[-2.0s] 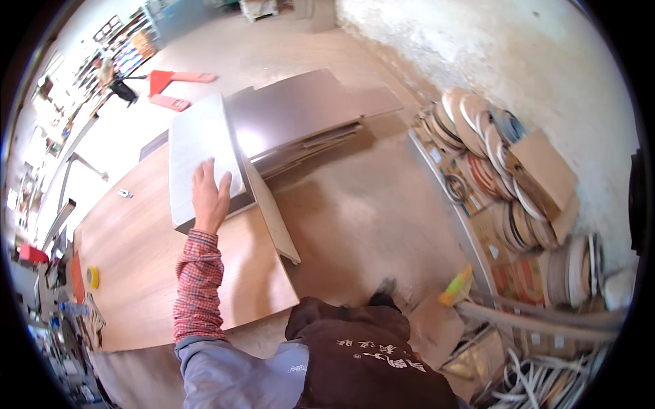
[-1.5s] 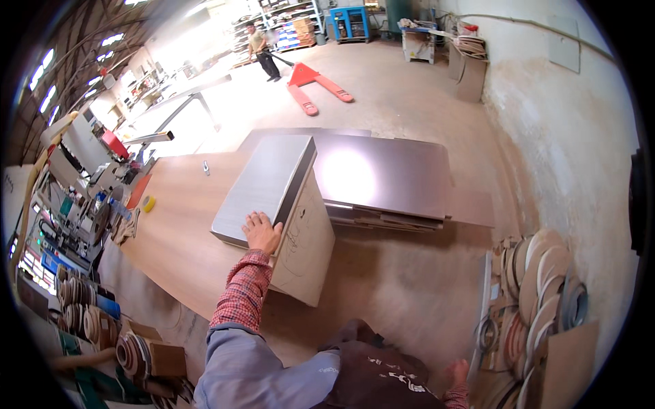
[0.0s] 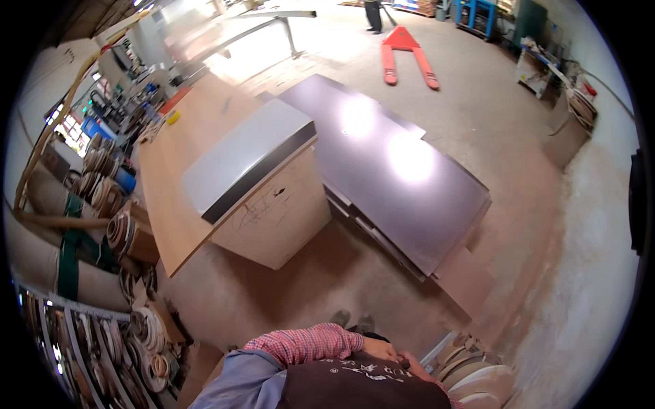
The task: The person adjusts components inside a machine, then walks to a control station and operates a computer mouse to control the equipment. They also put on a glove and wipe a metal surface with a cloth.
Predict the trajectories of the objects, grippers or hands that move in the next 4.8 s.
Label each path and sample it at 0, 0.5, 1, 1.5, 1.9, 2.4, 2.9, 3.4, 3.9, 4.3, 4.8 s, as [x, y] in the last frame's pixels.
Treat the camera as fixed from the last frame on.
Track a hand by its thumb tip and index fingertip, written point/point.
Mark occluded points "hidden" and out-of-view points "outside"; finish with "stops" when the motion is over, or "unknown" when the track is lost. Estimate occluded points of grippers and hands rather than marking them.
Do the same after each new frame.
black smartphone: hidden hidden [417, 329] [433, 349] [436, 298] [436, 296] [434, 296] [383, 329] hidden hidden hidden
left hand: [396, 364]/[396, 364] [401, 342]/[399, 342] [401, 340]/[398, 340] [390, 346]/[386, 346] [388, 349]/[383, 349] [391, 345]/[384, 346] [390, 346]/[386, 349] [358, 333]/[358, 333] [290, 334]/[290, 336] [299, 328]/[296, 323] [324, 318]/[323, 308]
right hand: [396, 366]/[394, 359] [387, 325]/[385, 314] [408, 326]/[405, 325] [435, 342]/[422, 353] [458, 294]/[427, 286] [458, 291]/[426, 284] [454, 290]/[424, 286] [392, 329]/[391, 338] [317, 325]/[327, 320] [333, 333]/[341, 330] [353, 327]/[354, 326]

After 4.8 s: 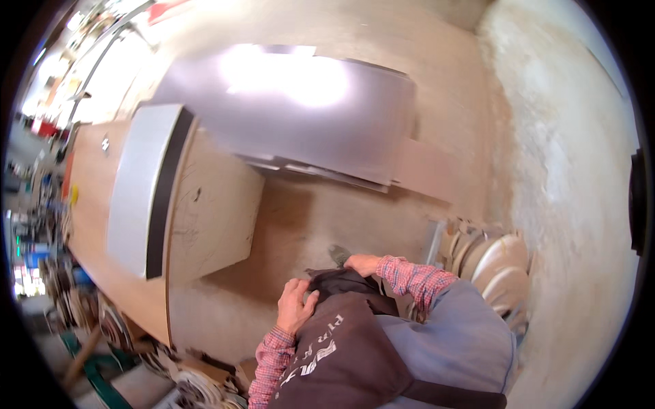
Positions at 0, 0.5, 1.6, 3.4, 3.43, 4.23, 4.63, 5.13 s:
left hand: [316, 293]/[310, 284] [304, 293]/[300, 286] [153, 336]/[156, 333] [67, 252]/[68, 252] [69, 256]/[70, 256] [70, 248]/[72, 248] [68, 243]/[69, 242] [57, 227]/[58, 227]
right hand: [349, 276]/[350, 274] [224, 287]/[218, 287] [126, 331]/[125, 328] [43, 221]/[42, 219] [43, 221]/[42, 220] [39, 215]/[39, 214] [38, 212]/[38, 212] [38, 205]/[38, 204]

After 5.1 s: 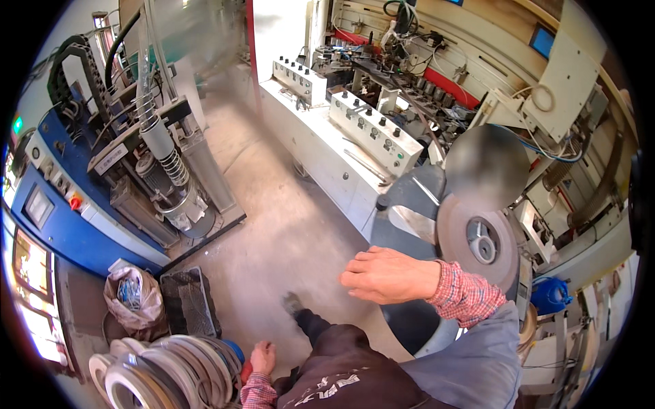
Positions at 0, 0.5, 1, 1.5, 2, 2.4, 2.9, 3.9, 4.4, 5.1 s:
left hand: [273, 346]/[270, 344] [218, 296]/[219, 299] [206, 284]/[210, 288] [185, 298]/[190, 300] [181, 301]/[186, 302] [181, 301]/[186, 303] [180, 302]/[186, 304] [186, 269]/[187, 273] [225, 253]/[223, 256] [295, 283]/[295, 283]
right hand: [355, 293]/[349, 282] [216, 217]/[215, 213] [107, 213]/[105, 206] [56, 219]/[55, 214] [56, 214]/[55, 207] [54, 213]/[52, 206] [51, 214]/[50, 207] [244, 282]/[250, 284] [288, 296]/[288, 300] [268, 361]/[262, 359]

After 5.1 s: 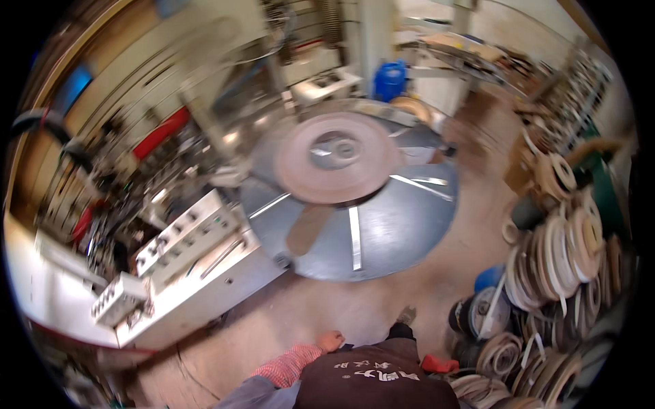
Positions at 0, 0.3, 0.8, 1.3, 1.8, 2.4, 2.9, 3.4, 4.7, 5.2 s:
off-white work glove: hidden hidden hidden hidden [472, 55] [472, 55] [472, 55] [471, 56] [499, 55] [488, 47]
off-white work glove: hidden hidden hidden hidden hidden [459, 58] [459, 58] [461, 53] [499, 57] [488, 50]
left hand: [343, 338]/[340, 338] [407, 304]/[402, 302] [495, 238]/[491, 238] [515, 160]/[515, 159] [483, 70]/[481, 66] [454, 63]/[449, 57] [465, 57]/[459, 51] [466, 56]/[462, 55] [496, 54]/[497, 56] [489, 48]/[490, 51]
right hand: [424, 351]/[422, 357] [434, 329]/[433, 332] [456, 262]/[455, 260] [502, 177]/[498, 177] [517, 163]/[517, 165] [522, 137]/[521, 138] [512, 116]/[511, 118] [516, 110]/[515, 111] [501, 56]/[500, 56] [488, 47]/[487, 48]

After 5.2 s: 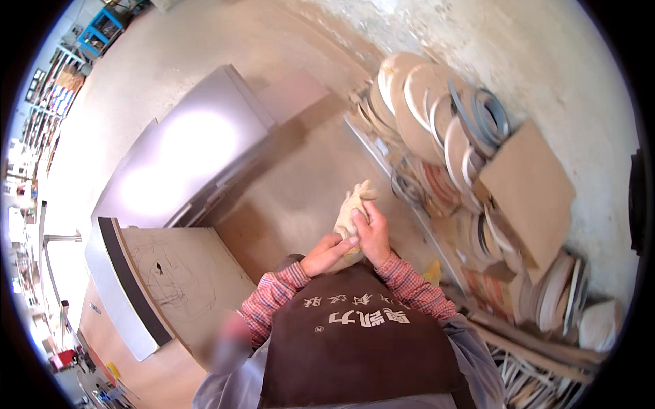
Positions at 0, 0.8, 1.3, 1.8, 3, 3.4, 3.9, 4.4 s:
off-white work glove: [353, 217] [316, 89] [266, 84] [281, 48] outside [178, 6] [161, 26] [110, 48]
off-white work glove: [351, 225] [309, 80] [274, 70] [271, 46] outside outside [168, 9] hidden
left hand: [349, 239]/[348, 253] [320, 78]/[327, 91] [286, 67]/[285, 71] [268, 50]/[276, 52] outside [177, 11]/[178, 11] [165, 29]/[167, 33] [106, 54]/[112, 42]
right hand: [356, 212]/[357, 203] [323, 74]/[322, 74] [287, 62]/[288, 60] [277, 40]/[275, 47] outside [189, 3]/[192, 3] [163, 19]/[166, 17] [126, 46]/[128, 44]

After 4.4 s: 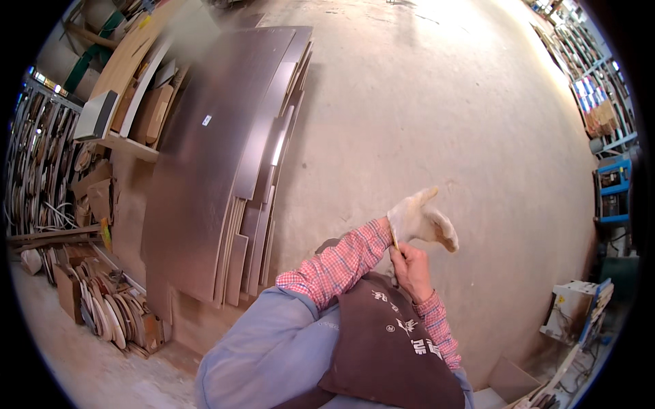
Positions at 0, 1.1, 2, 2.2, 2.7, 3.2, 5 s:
left hand: [437, 192]/[453, 230] [397, 35]/[403, 43] outside outside outside outside outside
right hand: [394, 251]/[396, 259] [398, 51]/[405, 52] outside outside outside outside outside

